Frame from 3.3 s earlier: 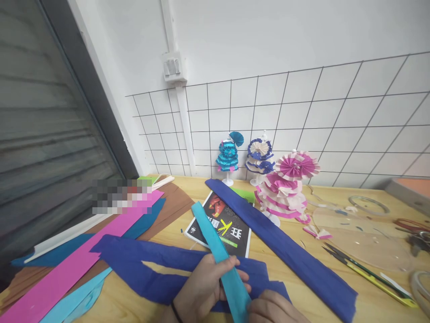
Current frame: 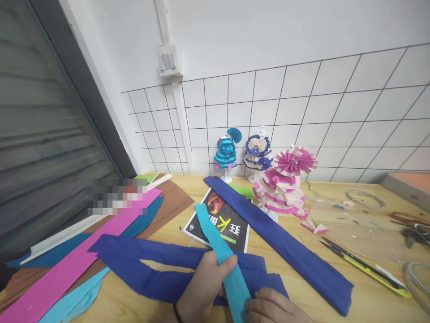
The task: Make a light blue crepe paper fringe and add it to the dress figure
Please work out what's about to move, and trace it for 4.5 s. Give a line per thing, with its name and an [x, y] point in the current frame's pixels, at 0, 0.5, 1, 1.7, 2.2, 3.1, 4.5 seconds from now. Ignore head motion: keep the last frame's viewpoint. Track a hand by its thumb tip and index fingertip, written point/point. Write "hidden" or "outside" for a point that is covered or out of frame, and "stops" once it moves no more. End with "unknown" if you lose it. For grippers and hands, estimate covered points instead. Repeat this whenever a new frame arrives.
light blue crepe paper strip: [226, 263] [227, 264] [231, 254] [231, 252] [230, 250] [232, 245] [232, 241]
left hand: [243, 257]/[231, 267] [244, 262]/[232, 268] [255, 298]/[256, 298] [255, 299]/[260, 287] [254, 291]/[253, 284] [259, 290]/[258, 276] [259, 281]/[251, 277]

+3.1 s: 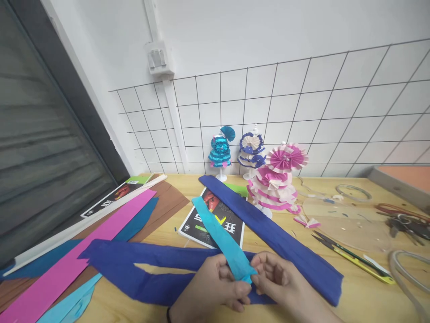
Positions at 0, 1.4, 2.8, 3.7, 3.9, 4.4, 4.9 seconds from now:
light blue crepe paper strip: [226, 244] [226, 240] [231, 234] stops
left hand: [253, 288]/[253, 274] [253, 278]/[246, 274] [242, 274]/[247, 273] [240, 273]/[243, 275] [243, 274]/[247, 275] [242, 274]/[243, 275] [246, 276]/[245, 269]
right hand: [247, 272]/[252, 272] [250, 270]/[247, 263] [253, 273]/[243, 268] [254, 270]/[254, 276] [253, 270]/[253, 275] [251, 270]/[248, 270] [253, 273]/[251, 269]

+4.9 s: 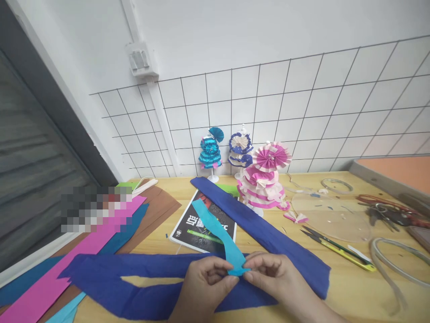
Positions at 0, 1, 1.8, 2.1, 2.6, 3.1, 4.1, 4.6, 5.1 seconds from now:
left hand: [238, 280]/[236, 273] [237, 273]/[230, 271] [239, 283]/[232, 260] [239, 281]/[236, 277] [237, 280]/[233, 280] [240, 281]/[232, 271] [233, 276]/[236, 276] [230, 274]/[239, 277] [229, 275]/[238, 279]
right hand: [243, 276]/[242, 272] [244, 269]/[246, 264] [241, 275]/[240, 264] [242, 270]/[241, 261] [244, 274]/[240, 263] [243, 272]/[239, 264] [242, 272]/[238, 270] [244, 274]/[237, 275] [243, 275]/[239, 268]

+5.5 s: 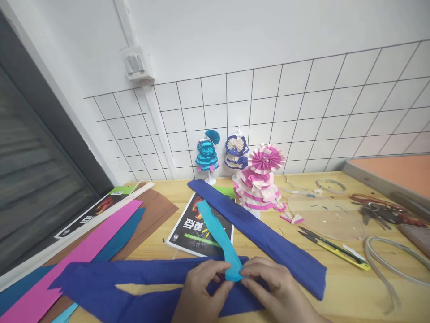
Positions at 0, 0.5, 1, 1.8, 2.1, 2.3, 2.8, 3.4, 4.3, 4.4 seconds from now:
left hand: [228, 283]/[234, 274] [235, 286]/[246, 287] [232, 280]/[232, 277] [233, 279]/[227, 271] [235, 281]/[228, 258] [235, 282]/[228, 259] [230, 283]/[229, 262] [227, 280]/[233, 275] [230, 281]/[237, 278] [229, 281]/[236, 278]
right hand: [242, 278]/[238, 285] [240, 283]/[235, 278] [239, 278]/[236, 277] [241, 274]/[242, 268] [238, 276]/[239, 265] [237, 280]/[236, 266] [238, 278]/[235, 267] [240, 278]/[234, 277] stops

